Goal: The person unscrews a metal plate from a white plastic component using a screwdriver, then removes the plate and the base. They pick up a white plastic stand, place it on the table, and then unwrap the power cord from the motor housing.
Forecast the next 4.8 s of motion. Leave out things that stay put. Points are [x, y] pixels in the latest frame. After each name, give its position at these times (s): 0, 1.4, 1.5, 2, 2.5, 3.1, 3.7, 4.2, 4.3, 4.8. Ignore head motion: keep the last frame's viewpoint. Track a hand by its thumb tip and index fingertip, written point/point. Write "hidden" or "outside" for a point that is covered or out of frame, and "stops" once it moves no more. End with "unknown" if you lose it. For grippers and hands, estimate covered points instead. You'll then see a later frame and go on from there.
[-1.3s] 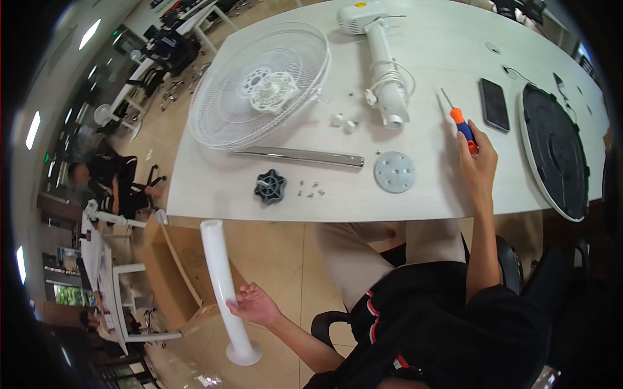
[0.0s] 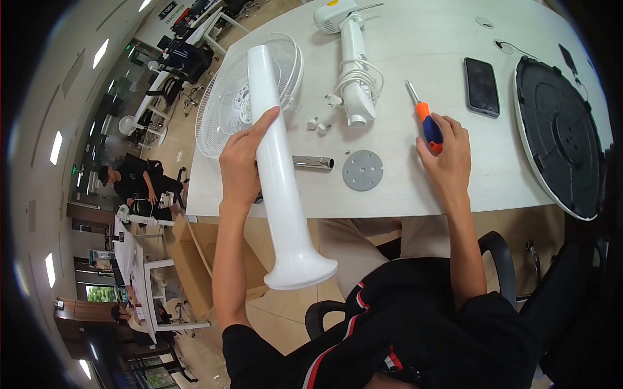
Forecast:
white plastic stand tube: [277, 170] [310, 118] [284, 113] [214, 122] [222, 112] [223, 99] [221, 114] stops
left hand: [269, 146]/[276, 107] [291, 193]/[279, 155] [265, 180]/[253, 148] [212, 156]/[194, 142] [218, 138]/[205, 125] [226, 102]/[213, 92] [335, 99]/[333, 90] [338, 96]/[336, 88] [332, 95]/[334, 87] [344, 97]/[340, 93]
right hand: [428, 139]/[438, 117] [329, 234]/[314, 172] [340, 219]/[333, 163] [410, 180]/[403, 176] [406, 183]/[402, 178] [408, 185]/[403, 181] [370, 50]/[371, 41] [368, 85]/[364, 62] [370, 86]/[366, 66] [362, 63]/[369, 51]

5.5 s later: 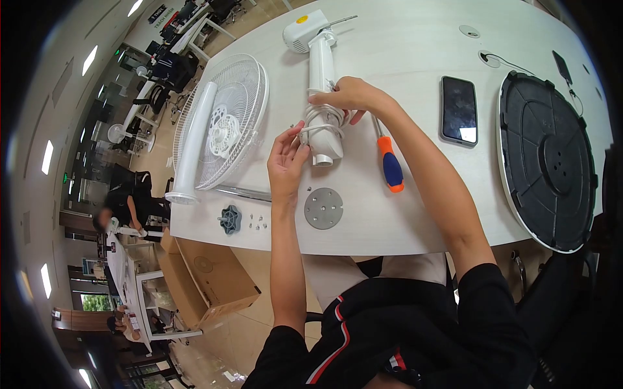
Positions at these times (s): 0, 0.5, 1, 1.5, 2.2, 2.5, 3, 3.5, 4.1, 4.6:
white fan motor housing: [321, 78] [318, 79] [319, 79] [303, 71] [308, 60] [299, 63] [286, 74] [287, 73] stops
white power cord with plug: [322, 117] [319, 113] [319, 111] [297, 82] [309, 77] [302, 77] [291, 94] [299, 89] [303, 83] [299, 83]
left hand: [306, 146]/[300, 127] [302, 134]/[295, 131] [328, 155]/[302, 146] [310, 119]/[282, 118] [312, 116]/[284, 112] [315, 125]/[286, 119] [314, 139]/[275, 121] [304, 132]/[276, 125] [295, 130]/[261, 124] [297, 129]/[271, 124]
right hand: [311, 104]/[337, 104] [343, 127]/[348, 119] [347, 130]/[352, 128] [312, 108]/[328, 108] [339, 98]/[345, 99] [311, 63]/[315, 67] [284, 154]/[287, 155] [324, 103]/[327, 88] [327, 86]/[330, 94] [317, 62]/[313, 70]

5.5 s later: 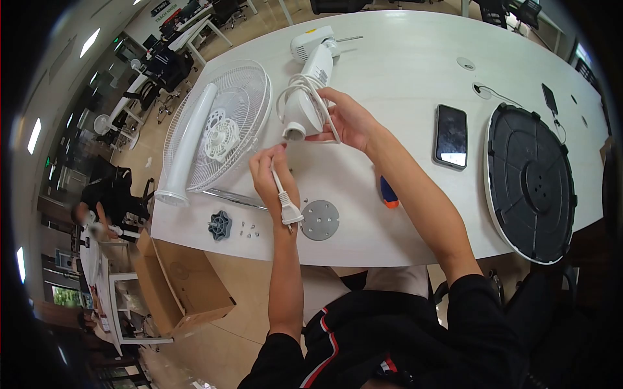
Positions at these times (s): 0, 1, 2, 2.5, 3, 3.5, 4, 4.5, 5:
white fan motor housing: [313, 76] [328, 67] [336, 68] [331, 73] [332, 85] [329, 88] [334, 93] stops
white power cord with plug: [302, 91] [247, 118] [327, 65] [326, 83] [338, 95] [336, 101] [344, 116] [338, 114] [335, 109]
left hand: [277, 150]/[276, 145] [91, 206]/[105, 153] [300, 101]/[289, 79] [343, 112]/[311, 105] [335, 133]/[317, 124] [345, 144]/[329, 131] [357, 158]/[345, 145] [356, 157]/[342, 146] [291, 114]/[296, 116]
right hand: [316, 88]/[308, 108] [347, 64]/[329, 89] [349, 72]/[337, 93] [341, 80]/[330, 100] [382, 73]/[382, 61] [369, 54]/[380, 73] [276, 148]/[275, 137] [282, 174]/[283, 165] [364, 111]/[380, 114]

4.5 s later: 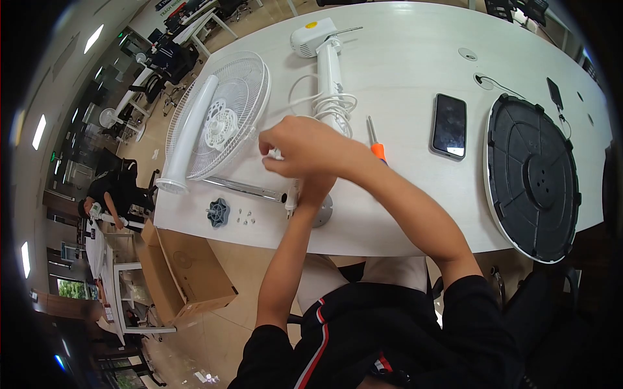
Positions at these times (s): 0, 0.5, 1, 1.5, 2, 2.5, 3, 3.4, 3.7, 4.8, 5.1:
white fan motor housing: [330, 80] [330, 80] [334, 76] [335, 51] [325, 56] [322, 53] [321, 57] [316, 58] [327, 61] [329, 40] [338, 32]
white power cord with plug: [329, 101] [326, 97] [310, 82] [323, 68] [324, 49] [322, 62] [322, 55] [318, 54] [336, 51] [378, 113] [380, 113]
left hand: [348, 144]/[334, 133] [281, 102]/[288, 104] [255, 81]/[268, 82] [333, 102]/[334, 99] [348, 100]/[307, 58] [341, 97]/[297, 61] [336, 100]/[293, 62] [331, 100]/[290, 61] [352, 108]/[310, 63] [307, 73]/[319, 63] [328, 93]/[332, 87]
right hand: [273, 159]/[274, 151] [356, 98]/[374, 101] [320, 140]/[342, 132] [339, 78]/[369, 72] [332, 66]/[354, 69] [344, 97]/[357, 74] [324, 86]/[340, 73] [346, 64]/[342, 71] [355, 30]/[346, 32] [345, 62]/[358, 63] [370, 33]/[380, 33]

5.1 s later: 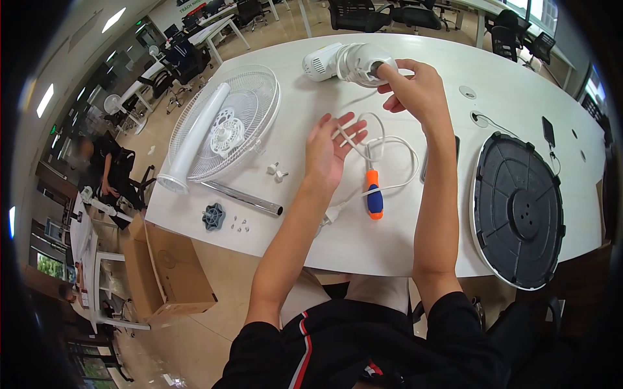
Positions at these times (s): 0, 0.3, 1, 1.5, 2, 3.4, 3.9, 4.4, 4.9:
white fan motor housing: [352, 64] [345, 68] [349, 83] [348, 80] [344, 81] [349, 81] [350, 84] [352, 87] [359, 91]
white power cord with plug: [380, 142] [384, 135] [387, 121] [384, 145] [392, 136] [379, 162] [395, 126] [380, 158] [387, 153]
left hand: [336, 118]/[339, 113] [326, 89]/[365, 94] [342, 97]/[363, 108] [326, 106]/[360, 105] [326, 99]/[348, 107] [313, 100]/[353, 109] [322, 102]/[356, 111] [326, 103]/[359, 115] [340, 105]/[364, 117]
right hand: [381, 70]/[389, 69] [368, 87]/[390, 69] [391, 103]/[390, 105] [369, 112]/[371, 122] [393, 126]/[404, 122] [372, 150]/[370, 144] [428, 47]/[427, 54] [406, 179]/[403, 184] [403, 88]/[418, 92]

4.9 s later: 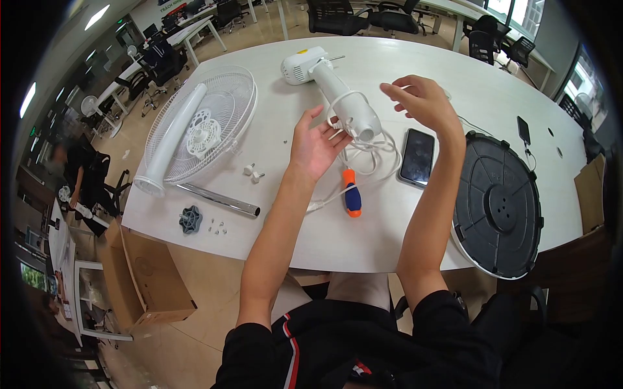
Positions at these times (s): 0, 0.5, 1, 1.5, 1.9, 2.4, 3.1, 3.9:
white fan motor housing: [337, 91] [331, 90] [340, 78] [337, 83] [339, 86] [346, 85] [345, 99] [341, 101]
white power cord with plug: [373, 151] [373, 151] [373, 151] [359, 143] [359, 141] [364, 140] [373, 162] [378, 146]
left hand: [319, 104]/[342, 116] [312, 106]/[338, 117] [279, 144]/[292, 143] [304, 214]/[303, 198] [293, 185]/[296, 177] [296, 175]/[301, 170] stops
right hand: [381, 89]/[396, 92] [341, 135]/[356, 98] [362, 92]/[376, 82] [359, 96]/[380, 88] [357, 97]/[382, 85] [364, 115]/[376, 95] [367, 150]/[375, 120] [369, 116]/[378, 108]

